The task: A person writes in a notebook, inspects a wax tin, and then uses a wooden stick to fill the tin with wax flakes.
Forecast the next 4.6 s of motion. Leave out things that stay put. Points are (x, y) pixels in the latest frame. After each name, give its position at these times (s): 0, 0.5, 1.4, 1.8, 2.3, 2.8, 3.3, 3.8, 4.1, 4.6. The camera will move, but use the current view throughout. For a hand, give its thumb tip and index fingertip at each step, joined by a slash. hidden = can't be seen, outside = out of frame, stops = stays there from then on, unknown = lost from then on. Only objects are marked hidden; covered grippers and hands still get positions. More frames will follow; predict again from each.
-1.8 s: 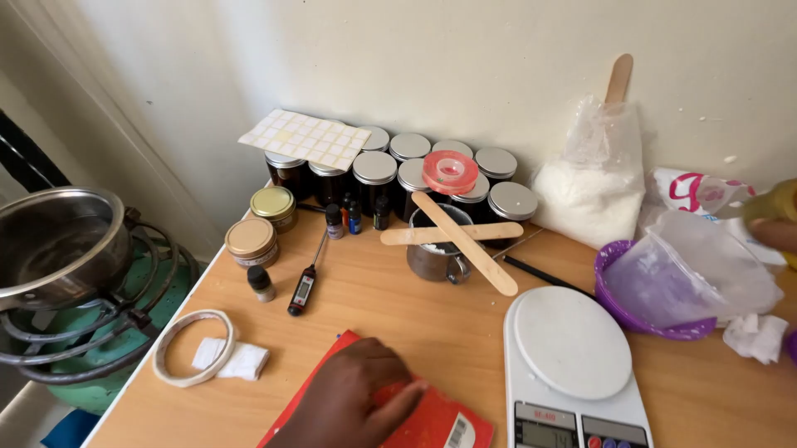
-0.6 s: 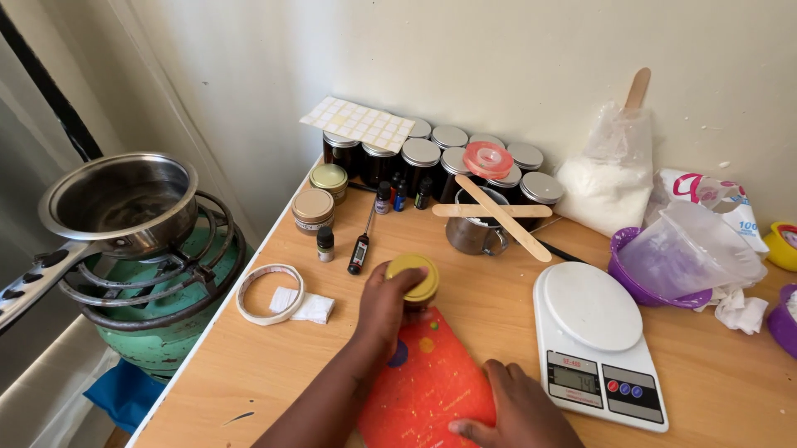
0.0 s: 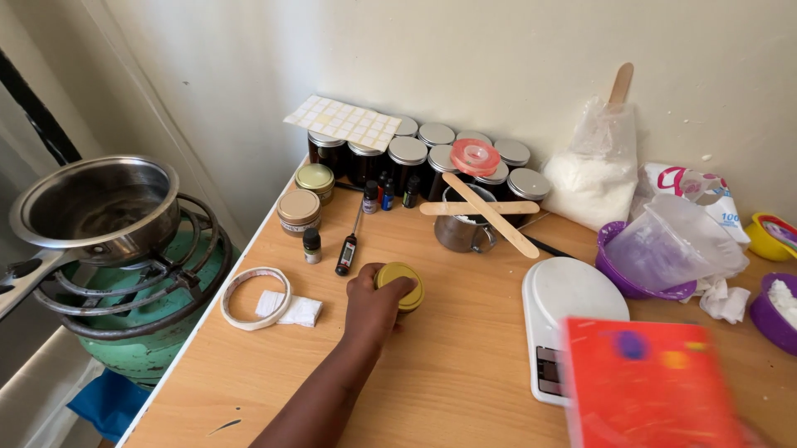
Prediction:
red notebook: (648, 392) (737, 401) (720, 375) stops
gold tin of wax: (398, 295) (437, 318) (472, 326) (469, 319) (455, 305) (456, 305) (456, 306) (459, 309) (470, 319) (468, 322)
gold tin lid: (398, 284) (440, 299) (532, 301) (474, 385) stops
left hand: (410, 278)/(397, 274) (437, 290)/(454, 296) (495, 367)/(477, 311) (485, 348)/(467, 289) (475, 333)/(455, 275) (467, 325)/(458, 276) (468, 328)/(458, 279) (471, 336)/(461, 279) (484, 351)/(472, 287) (475, 350)/(478, 290)
right hand: (671, 408)/(649, 414) (722, 395)/(765, 387) (554, 283)/(523, 283) (479, 352)/(465, 351) (476, 353)/(465, 350) (471, 359)/(467, 310) (462, 373)/(454, 304) (502, 337)/(520, 291) (477, 355)/(491, 297) (466, 354)/(480, 296)

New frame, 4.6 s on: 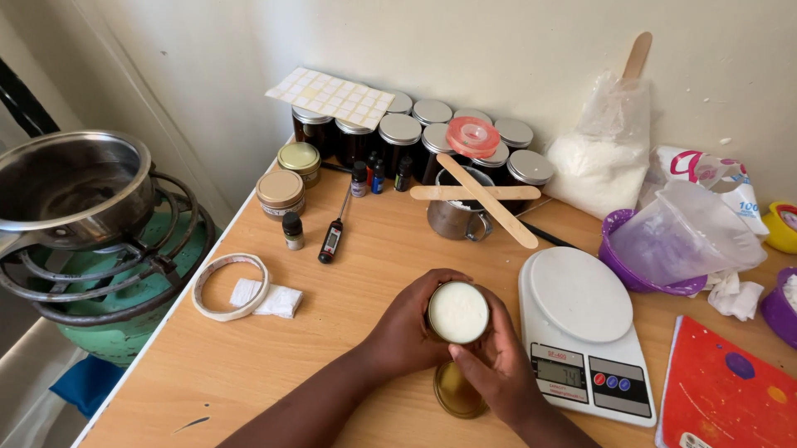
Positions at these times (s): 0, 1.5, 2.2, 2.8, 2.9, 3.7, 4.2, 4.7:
gold tin of wax: (457, 314) (464, 331) stops
left hand: (463, 345)/(469, 281) (479, 361)/(475, 293) (479, 358)/(476, 288) (476, 352)/(476, 287) stops
right hand: (454, 348)/(472, 286) (465, 368)/(496, 300) (465, 367)/(492, 298) stops

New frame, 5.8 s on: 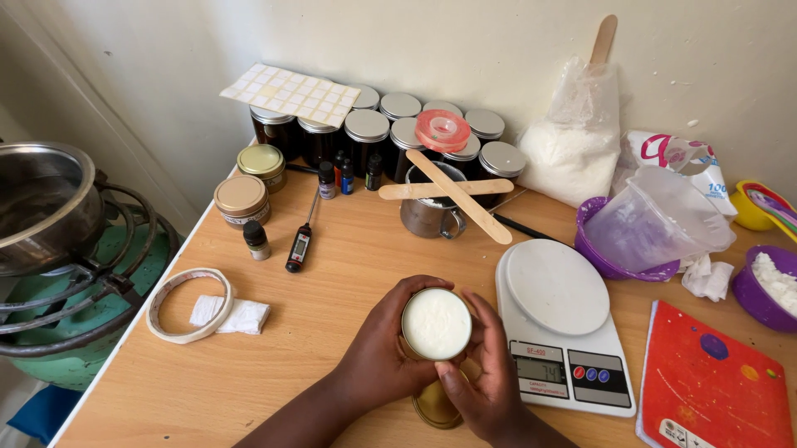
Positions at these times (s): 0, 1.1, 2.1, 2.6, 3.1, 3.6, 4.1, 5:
gold tin of wax: (436, 325) (424, 318) (425, 320) (411, 305) (419, 314) (434, 340) (419, 305) (406, 301)
left hand: (446, 359)/(447, 287) (430, 340)/(433, 280) (433, 346)/(429, 277) (439, 340)/(418, 279) (444, 355)/(432, 295) (435, 383)/(440, 315) (442, 342)/(410, 285) (431, 336)/(403, 283)
right hand: (441, 363)/(472, 292) (427, 380)/(414, 338) (493, 325)/(471, 322) (463, 327)/(454, 315) (459, 323)/(449, 308) (455, 320)/(451, 312) (460, 320)/(442, 303) (673, 260)/(655, 255)

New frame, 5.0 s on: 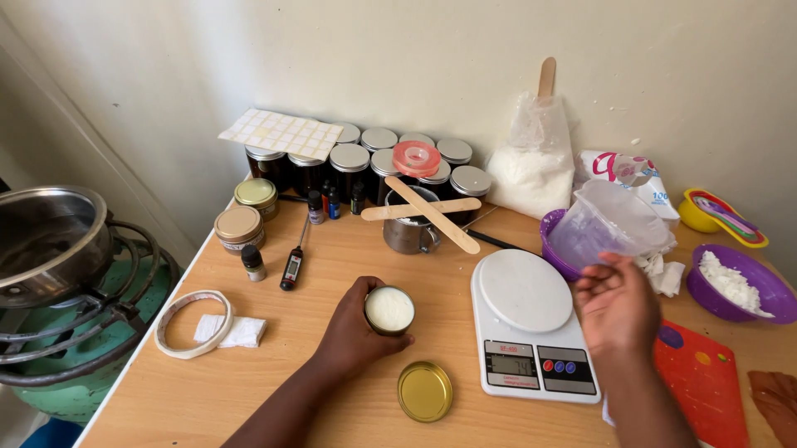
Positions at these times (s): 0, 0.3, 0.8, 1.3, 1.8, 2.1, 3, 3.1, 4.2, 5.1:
gold tin of wax: (389, 311) (390, 313) (385, 313) (396, 323) (438, 395) (425, 381) (433, 391) (430, 389) (415, 362) (414, 361)
gold tin lid: (425, 391) (425, 391) (425, 391) (425, 391) hidden hidden (474, 315) (456, 311) (416, 280) (416, 280)
purple bowl of wax flakes: (737, 284) (734, 282) (722, 266) (695, 181) (380, 278) (345, 279) stops
wooden stick: (432, 215) (432, 215) (432, 215) (432, 215) (432, 215) (432, 215) (432, 215) (432, 215) (432, 215) (430, 198)
left hand: (411, 341)/(386, 295) (411, 344)/(387, 295) (407, 342)/(383, 294) (419, 360)/(400, 305) (431, 432)/(453, 366) (423, 419)/(443, 350) (429, 434)/(445, 364) (427, 433)/(441, 364) (414, 411)/(422, 339) (412, 408)/(421, 339)
right hand: (619, 261)/(603, 258) (696, 270)/(674, 268) (736, 275)/(723, 260) (734, 248)/(715, 228) (433, 281)/(431, 287) (395, 277)/(387, 288) (459, 337)/(462, 294) (442, 332)/(442, 291) (472, 192)/(478, 204) (466, 217)/(464, 220)

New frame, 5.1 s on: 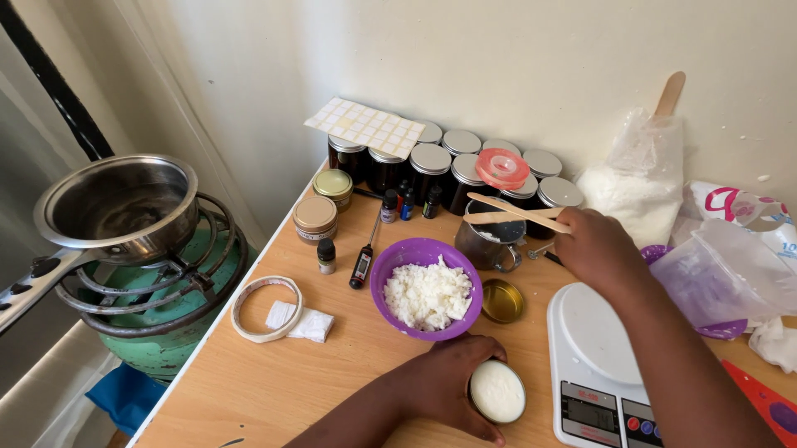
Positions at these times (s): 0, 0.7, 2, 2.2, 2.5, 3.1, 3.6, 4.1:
wooden stick: (523, 215) (508, 222) (509, 228) (509, 228) (510, 230) (581, 250) (600, 346) (608, 349)
right hand: (564, 242)/(558, 244) (525, 246)/(533, 238) (594, 200)/(608, 192) (579, 221)/(590, 229) (558, 234)/(556, 240) (649, 264)/(634, 277) (655, 329)/(644, 328) (656, 324)/(655, 311)

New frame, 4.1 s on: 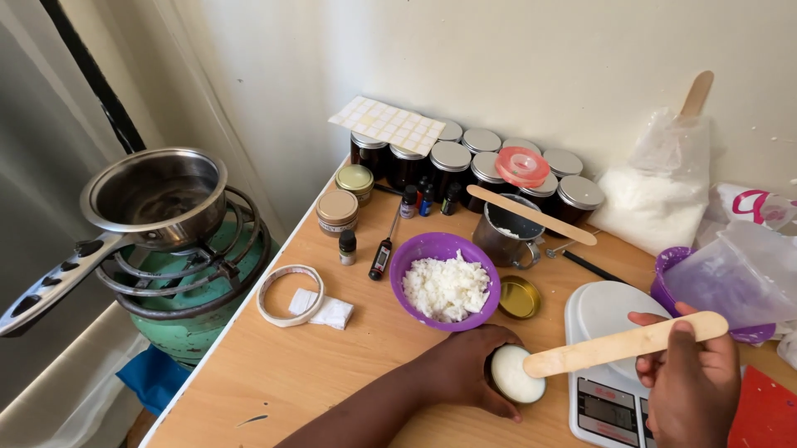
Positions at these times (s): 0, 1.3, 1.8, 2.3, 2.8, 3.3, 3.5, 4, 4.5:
gold tin of wax: (516, 375) (518, 377) (522, 381) (526, 391) (516, 383) (513, 376) (513, 376) (520, 380) (523, 380)
left hand: (516, 423)/(521, 353) (487, 385)/(522, 355) (490, 396)/(531, 357) (515, 442)/(538, 365) (478, 387)/(534, 352) (488, 401)/(522, 341) (480, 389)/(529, 337) (486, 374)/(534, 338) (492, 396)/(532, 342)
right hand: (676, 322)/(675, 310) (655, 326)/(666, 316) (657, 326)/(668, 316) (659, 326)/(668, 316) (669, 328)/(683, 315) (670, 328)/(688, 317) (668, 329)/(687, 316) (673, 330)/(693, 318) (675, 329)/(694, 318)

